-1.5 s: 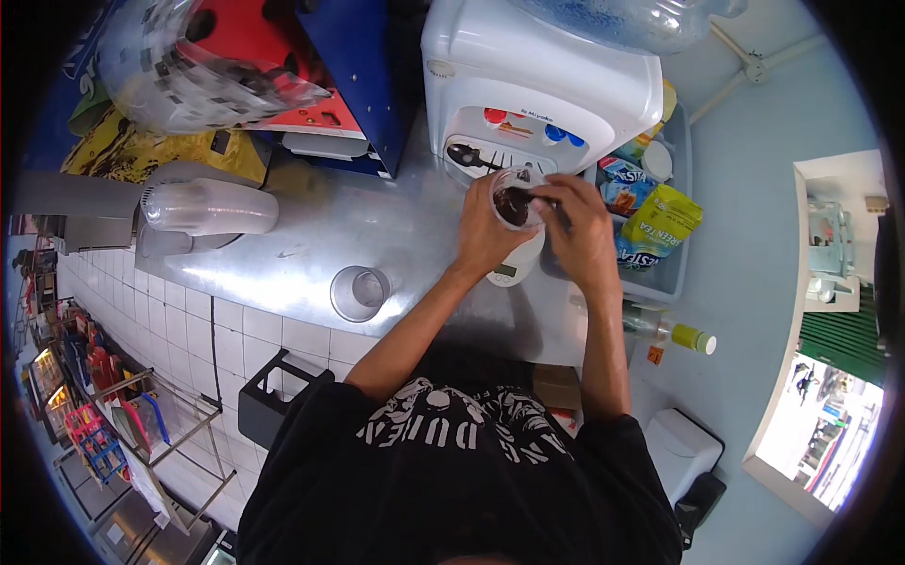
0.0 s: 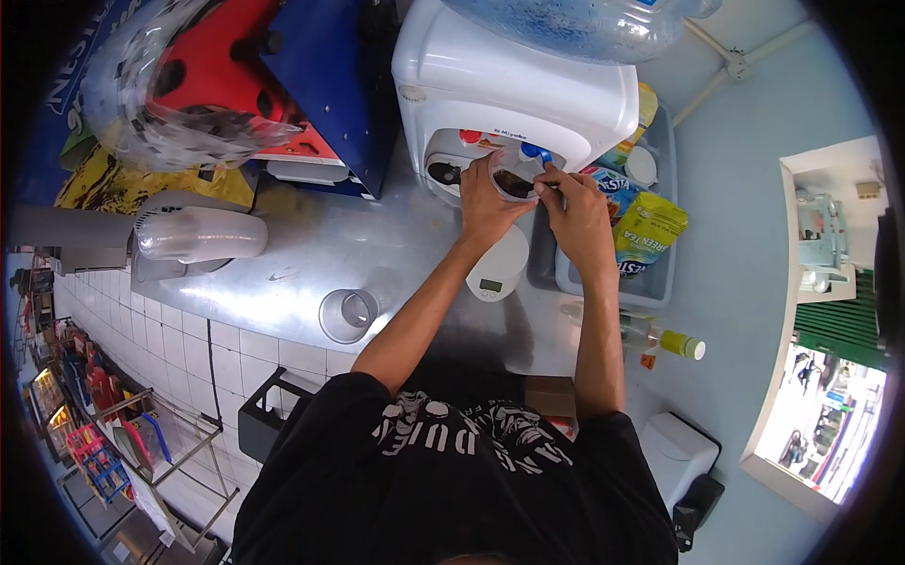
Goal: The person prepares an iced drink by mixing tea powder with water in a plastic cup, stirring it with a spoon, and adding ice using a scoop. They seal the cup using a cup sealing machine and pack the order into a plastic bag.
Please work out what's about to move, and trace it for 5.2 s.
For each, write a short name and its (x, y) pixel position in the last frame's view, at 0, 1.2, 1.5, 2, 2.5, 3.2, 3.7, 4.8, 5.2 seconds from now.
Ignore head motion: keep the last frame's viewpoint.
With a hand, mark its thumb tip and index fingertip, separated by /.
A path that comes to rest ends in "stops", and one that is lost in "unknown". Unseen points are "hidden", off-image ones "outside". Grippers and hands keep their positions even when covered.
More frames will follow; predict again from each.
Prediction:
clear plastic cup of tea: (515, 181) (515, 177) (512, 182) (501, 219) (493, 237) (483, 256) (447, 260) (176, 420) (213, 403)
black long-handled spoon: (534, 189) (536, 182) (537, 196) (509, 227) (496, 247) (509, 275) (548, 219) hidden hidden
left hand: (532, 204)/(500, 154) (533, 200)/(499, 153) (530, 208)/(499, 159) (519, 245)/(490, 194) (510, 263)/(478, 210) (505, 286)/(468, 225) (475, 292)/(422, 229) (182, 410)/(168, 422) (217, 391)/(206, 409)
right hand: (543, 188)/(544, 182) (548, 190)/(549, 178) (539, 203)/(541, 191) (504, 229)/(503, 219) (495, 248)/(491, 237) (503, 283)/(500, 271) (606, 245)/(599, 229) (207, 407)/(207, 395) (246, 312)/(238, 300)

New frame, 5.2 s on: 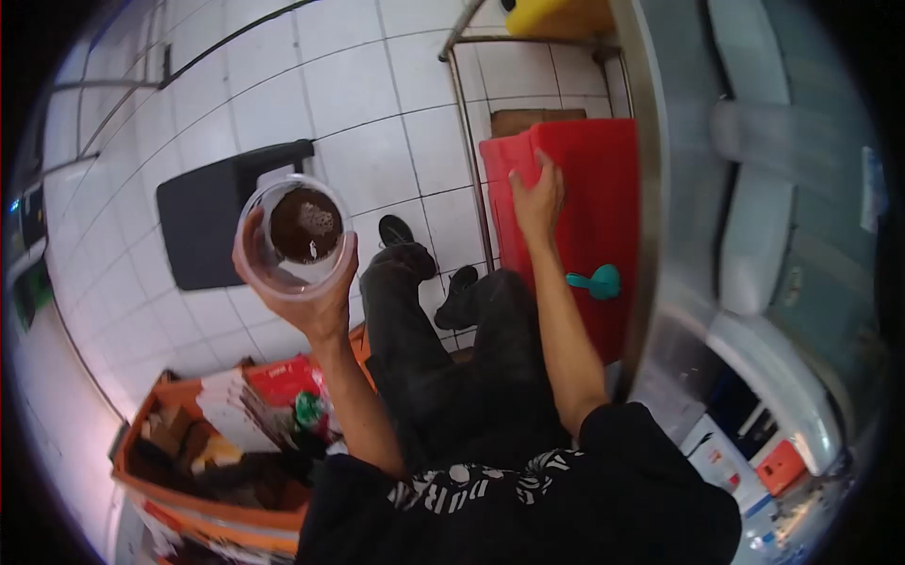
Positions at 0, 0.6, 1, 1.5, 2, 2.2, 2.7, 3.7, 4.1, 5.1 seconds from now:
clear plastic cup of tea: (297, 236) (446, 157) (447, 178) (458, 194) (502, 215) (504, 222) (498, 216) (458, 202) (417, 198) (490, 205)
teal plastic ice scoop: (600, 281) (604, 270) (517, 110) (590, 99) (524, 177) (509, 196) (599, 190) (627, 286) (578, 186) (574, 205)
red cooler lid: (588, 233) (588, 233) (535, 199) (606, 210) (585, 216) (585, 216) (599, 218) (628, 221) stops
left hand: (349, 233)/(252, 214) (461, 172)/(428, 135) (464, 191)/(429, 160) (477, 209)/(441, 177) (511, 233)/(494, 195) (515, 240)/(499, 200) (511, 234)/(488, 196) (463, 205)/(448, 182) (424, 212)/(399, 194) (499, 223)/(480, 185)
right hand: (515, 174)/(539, 154) (600, 267)/(628, 274) (532, 128)/(548, 109) (604, 116)/(615, 107) (523, 165)/(532, 150) (499, 186)/(506, 173) (564, 207)/(601, 185) (590, 282)/(598, 274) (572, 204)/(575, 201) (547, 199)/(545, 196)

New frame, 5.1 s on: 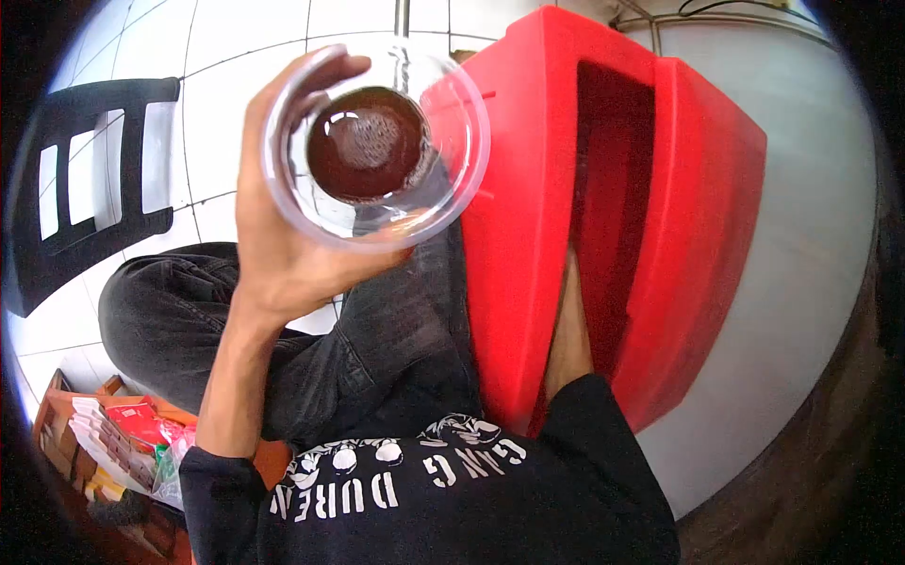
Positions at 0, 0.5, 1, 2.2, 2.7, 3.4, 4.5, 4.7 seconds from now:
clear plastic cup of tea: (375, 144) (461, 204) (490, 254) (491, 277) (496, 261) (465, 229) (478, 238) (482, 245)
teal plastic ice scoop: (589, 207) (602, 231) (609, 282) (578, 279) (676, 293) hidden (617, 271) (615, 264)
left hand: (410, 224)/(339, 51) (471, 278)/(442, 123) (483, 307)/(485, 186) (503, 317)/(506, 205) (502, 322)/(479, 190) (486, 289)/(430, 149) (491, 288)/(456, 166) (497, 294)/(468, 169)
right hand: (533, 193)/(528, 189) (584, 276)/(574, 277) (589, 325)/(577, 323) (576, 346)/(605, 296) (633, 352)/(664, 315) (537, 196)/(544, 190) (616, 339)/(612, 311) (613, 337)/(611, 312)

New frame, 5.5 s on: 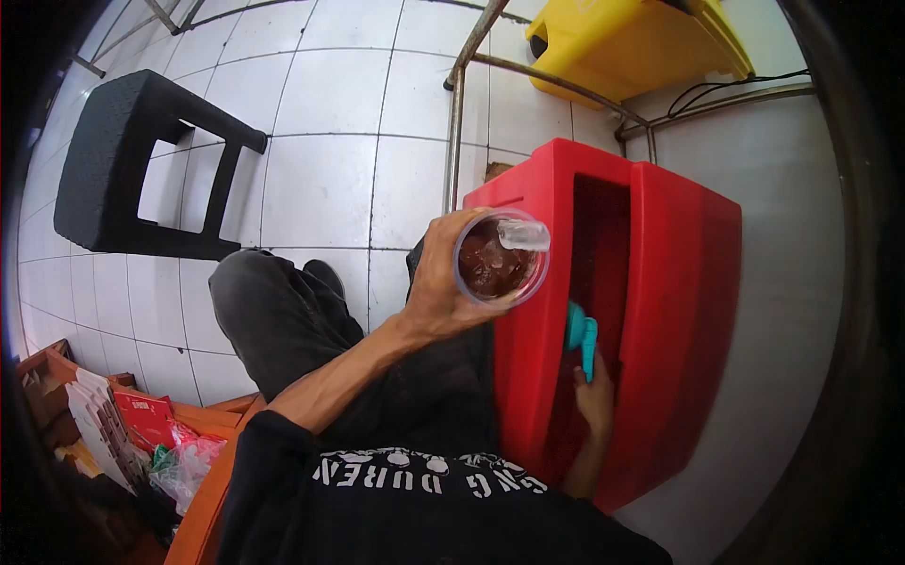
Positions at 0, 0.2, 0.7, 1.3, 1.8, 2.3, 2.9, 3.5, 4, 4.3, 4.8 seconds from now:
clear plastic cup of tea: (501, 257) (502, 262) (494, 244) outside hidden hidden hidden hidden hidden hidden hidden
red cooler lid: (679, 318) (679, 318) (678, 318) (643, 292) (559, 499) stops
left hand: (516, 293)/(486, 212) (512, 302)/(482, 215) (508, 293)/(474, 197) (263, 28)/outside unknown
right hand: (581, 367)/(595, 349) (612, 327)/(619, 300) (700, 298)/(725, 307) (651, 299)/(679, 312) (134, 248)/(229, 200) unknown

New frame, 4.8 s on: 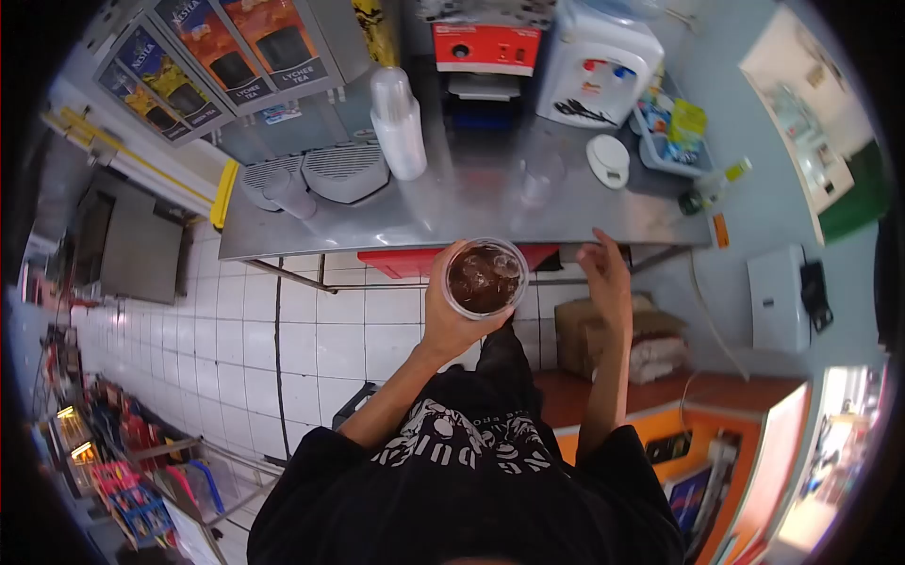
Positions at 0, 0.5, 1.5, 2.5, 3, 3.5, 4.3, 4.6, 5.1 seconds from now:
clear plastic cup of tea: (485, 278) (462, 195) (476, 82) (484, 97) (479, 103) stops
grey sliding tray of the cup sealer: (482, 88) (482, 88) (495, 124) (479, 127) stops
checkered sealing film roll: (488, 10) (488, 10) (488, 10) (488, 10) (488, 10) (488, 10) outside (455, 8) (458, 10)
left hand: (508, 313)/(462, 243) (506, 197)/(429, 172) (499, 94)/(452, 70) (501, 105)/(462, 87) (487, 131)/(460, 120) (484, 165)/(459, 164) (481, 159)/(464, 161) stops
right hand: (581, 255)/(592, 234) (483, 92)/(480, 102) (486, 140)/(474, 145) (505, 93)/(500, 90) (508, 67)/(510, 64) outside outside (496, 23)/outside (512, 38)/(511, 12)

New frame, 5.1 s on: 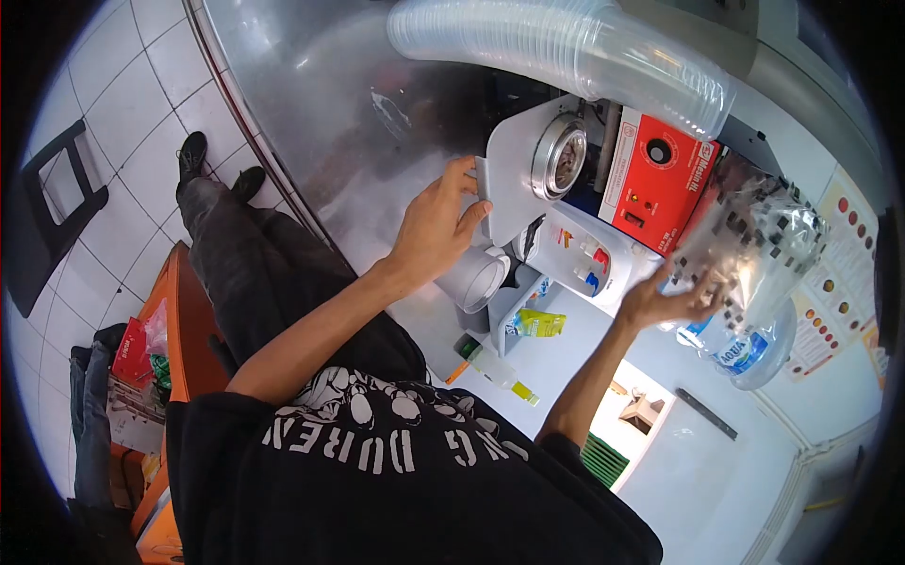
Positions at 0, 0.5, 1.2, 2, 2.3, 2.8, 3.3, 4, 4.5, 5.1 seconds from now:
grey sliding tray of the cup sealer: (526, 167) (523, 170) (523, 170) (523, 170) (528, 168) (529, 168) (568, 143) hidden hidden hidden
cup sealer lever with black grip: hidden hidden hidden hidden hidden hidden (778, 304) (759, 331) (739, 358) (659, 338)
checkered sealing film roll: (749, 243) (744, 235) (747, 224) (753, 237) stops
left hand: (486, 206)/(473, 167) (722, 373)/(751, 363) (708, 304)/(736, 319) (678, 334)/(726, 328) (488, 224)/(477, 197) (491, 200)/(476, 190) (547, 164)/(535, 161) (719, 362)/(761, 355) (720, 303)/(757, 317) (717, 309)/(750, 306)
right hand: (677, 257)/(714, 281) (766, 322)/(801, 334) (732, 324)/(749, 319) (733, 313)/(749, 307) (770, 272)/(786, 267) (776, 263)/(782, 262) (774, 293)/(782, 291) (761, 351)/(762, 338) (745, 371)/(744, 362) (634, 369)/(637, 353)

